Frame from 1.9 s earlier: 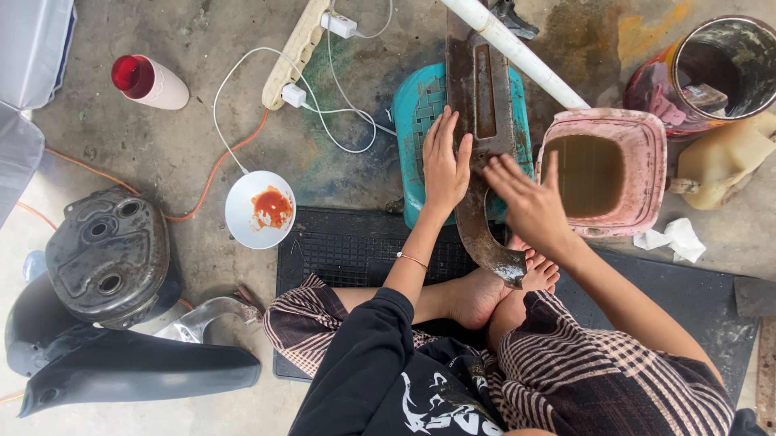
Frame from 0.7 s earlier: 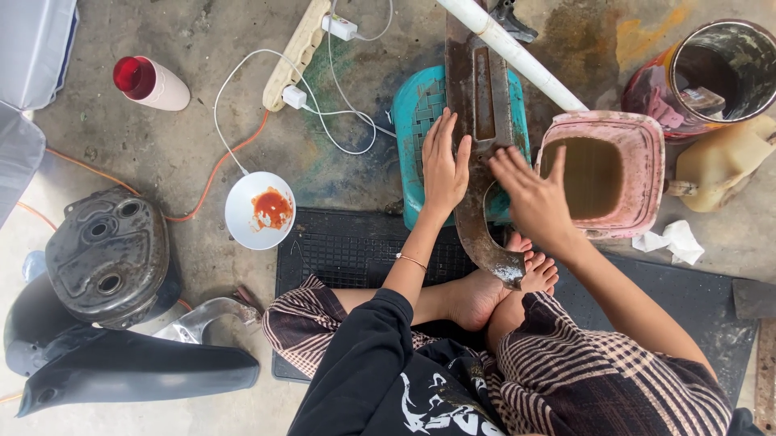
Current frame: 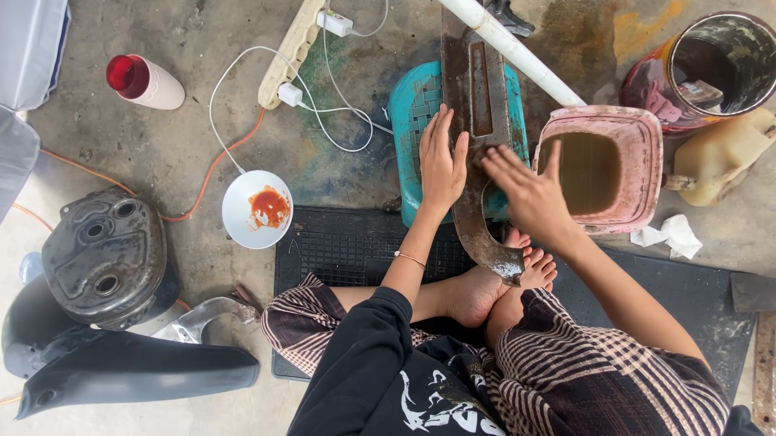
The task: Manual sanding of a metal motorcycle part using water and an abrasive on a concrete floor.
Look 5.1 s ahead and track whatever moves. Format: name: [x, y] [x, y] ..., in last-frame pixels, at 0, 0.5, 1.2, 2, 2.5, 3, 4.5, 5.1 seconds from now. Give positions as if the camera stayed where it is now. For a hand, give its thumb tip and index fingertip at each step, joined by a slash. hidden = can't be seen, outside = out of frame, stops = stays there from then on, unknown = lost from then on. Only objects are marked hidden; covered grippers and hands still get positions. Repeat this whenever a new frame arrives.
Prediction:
small dark piece of sandpaper: [489, 156] [499, 145] [501, 145] [494, 153] [500, 146] [479, 172] [497, 146] [474, 178]
right hand: [519, 192]/[483, 160] [525, 184]/[495, 150] [525, 178]/[497, 150] [519, 185]/[487, 158] [520, 175]/[497, 151] [501, 199]/[469, 180] [521, 179]/[493, 151] [503, 209]/[466, 184]

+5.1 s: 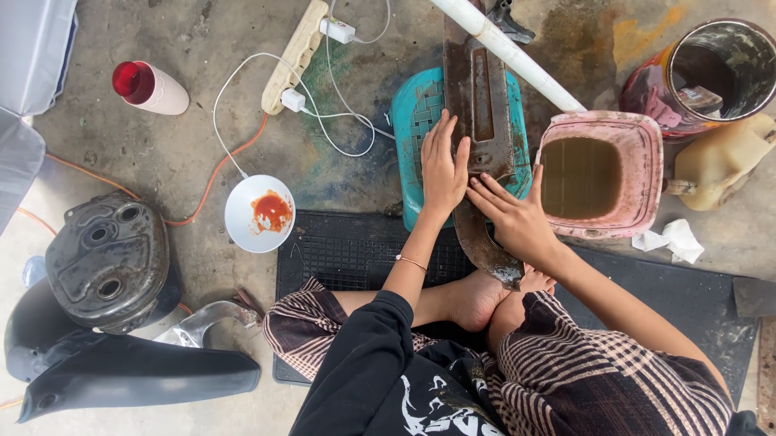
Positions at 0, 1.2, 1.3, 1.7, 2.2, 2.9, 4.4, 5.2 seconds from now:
small dark piece of sandpaper: [475, 183] [485, 163] [474, 181] [475, 180] [485, 163] [478, 171] [473, 183] [472, 183]
right hand: [505, 214]/[468, 189] [512, 196]/[481, 168] [503, 209]/[467, 186] [503, 210]/[470, 187] [516, 196]/[482, 168] [510, 203]/[472, 179] [498, 209]/[465, 188] [497, 215]/[465, 188]

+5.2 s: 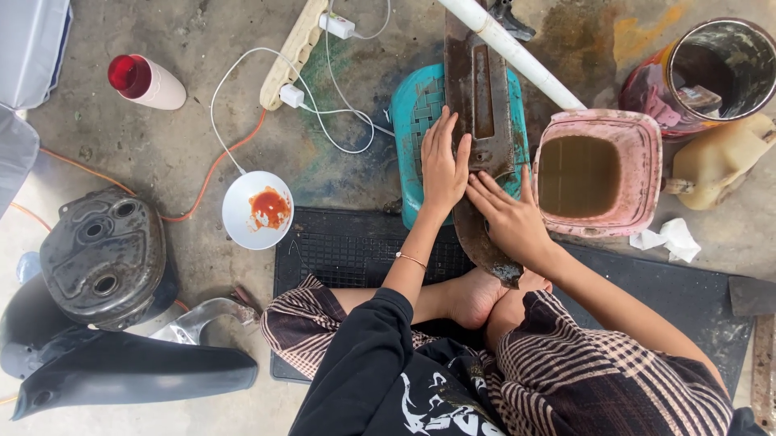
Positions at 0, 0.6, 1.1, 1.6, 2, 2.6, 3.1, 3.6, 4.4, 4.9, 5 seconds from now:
small dark piece of sandpaper: [473, 180] [485, 160] [476, 173] [473, 180] [472, 181] [486, 157] [497, 145] [488, 153] [493, 157] [489, 156] [476, 175]
right hand: [497, 212]/[465, 186] [512, 190]/[482, 164] [501, 205]/[466, 178] [498, 207]/[463, 189] [497, 208]/[464, 188] [514, 188]/[484, 161] [519, 177]/[493, 149] [510, 188]/[485, 156] [517, 191]/[491, 162] [514, 191]/[487, 160] [502, 205]/[470, 179]

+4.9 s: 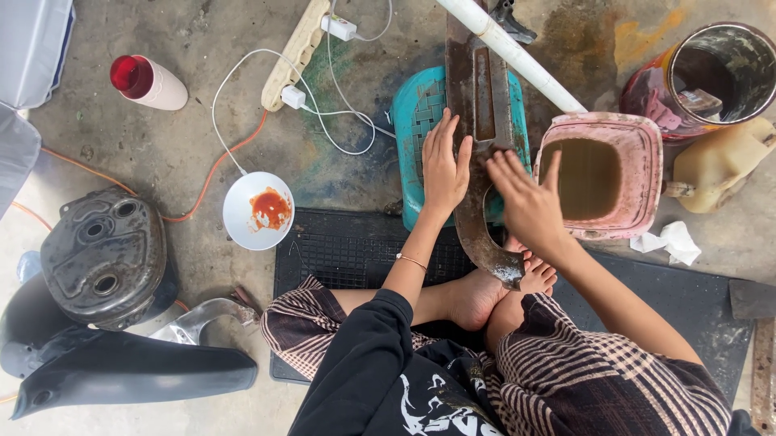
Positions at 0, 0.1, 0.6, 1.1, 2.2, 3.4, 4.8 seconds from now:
small dark piece of sandpaper: [490, 159] [477, 177] [475, 178] [474, 180] [474, 180] [496, 150] [474, 178]
right hand: [514, 193]/[487, 162] [503, 208]/[470, 182] [501, 208]/[467, 183] [495, 210]/[465, 186] [498, 210]/[466, 186] [518, 183]/[492, 152] [492, 207]/[464, 183]

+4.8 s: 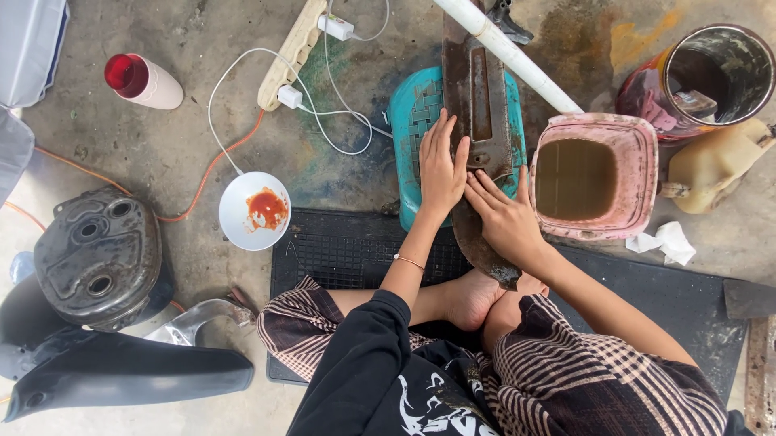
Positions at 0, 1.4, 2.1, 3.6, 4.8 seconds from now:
small dark piece of sandpaper: [472, 178] [483, 162] [486, 159] [480, 163] [492, 151]
right hand: [490, 208]/[462, 183] [508, 200]/[479, 167] [511, 195]/[481, 162] [506, 198]/[475, 168] [515, 189]/[489, 153]

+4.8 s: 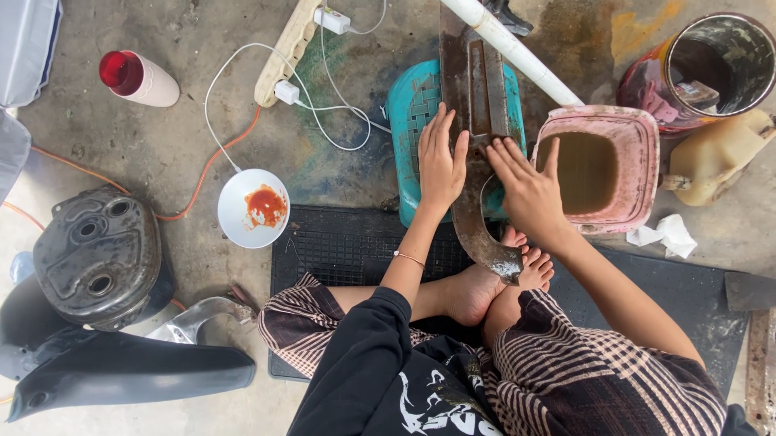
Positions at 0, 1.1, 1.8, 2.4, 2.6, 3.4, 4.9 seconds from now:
small dark piece of sandpaper: [492, 145] [477, 160] [485, 98] [479, 160] [481, 137] [481, 147] [490, 91]
right hand: [515, 184]/[489, 148] [499, 195]/[470, 165] [462, 141]/[477, 99] [459, 207]/[468, 168] [461, 183]/[469, 142] [458, 194]/[468, 155] [459, 137]/[479, 95]

